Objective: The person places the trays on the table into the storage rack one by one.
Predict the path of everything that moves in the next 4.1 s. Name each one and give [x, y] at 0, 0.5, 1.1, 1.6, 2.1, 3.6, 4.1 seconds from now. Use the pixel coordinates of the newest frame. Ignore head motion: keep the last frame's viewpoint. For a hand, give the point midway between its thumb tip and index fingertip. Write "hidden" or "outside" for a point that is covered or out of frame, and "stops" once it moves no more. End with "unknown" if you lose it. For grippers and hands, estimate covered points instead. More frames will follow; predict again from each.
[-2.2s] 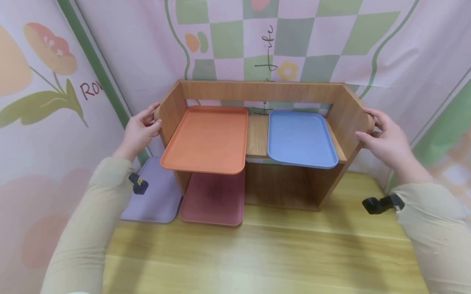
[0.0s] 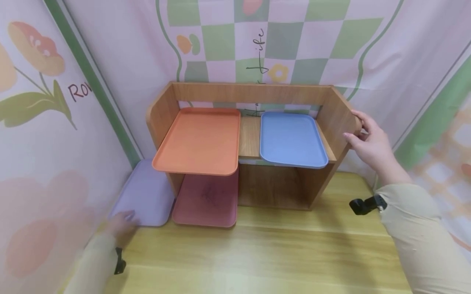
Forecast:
purple tray: [146, 194] [145, 195] [142, 204] [138, 212] stops
left hand: [147, 215] [151, 221] [145, 233] [140, 245] [138, 236] [118, 235] [111, 238]

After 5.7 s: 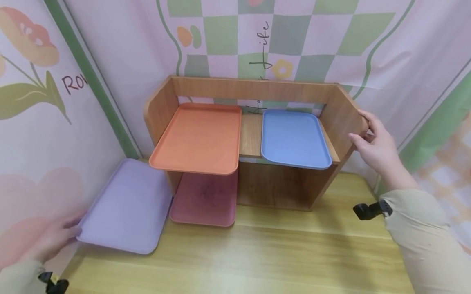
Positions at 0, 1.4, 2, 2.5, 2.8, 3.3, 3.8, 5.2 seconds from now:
purple tray: [129, 207] [114, 236] [185, 244] [241, 247] [252, 236] [265, 230] [265, 212] [277, 197]
left hand: [97, 217] [81, 197] [158, 209] [209, 217] [215, 217] [228, 219] [235, 221] [257, 213]

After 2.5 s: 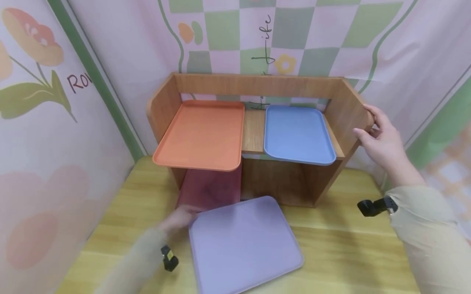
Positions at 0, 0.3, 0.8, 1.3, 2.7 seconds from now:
purple tray: [244, 243] [255, 233] [268, 227] [268, 208] [281, 194]
left hand: [212, 214] [219, 213] [231, 216] [238, 217] [261, 209]

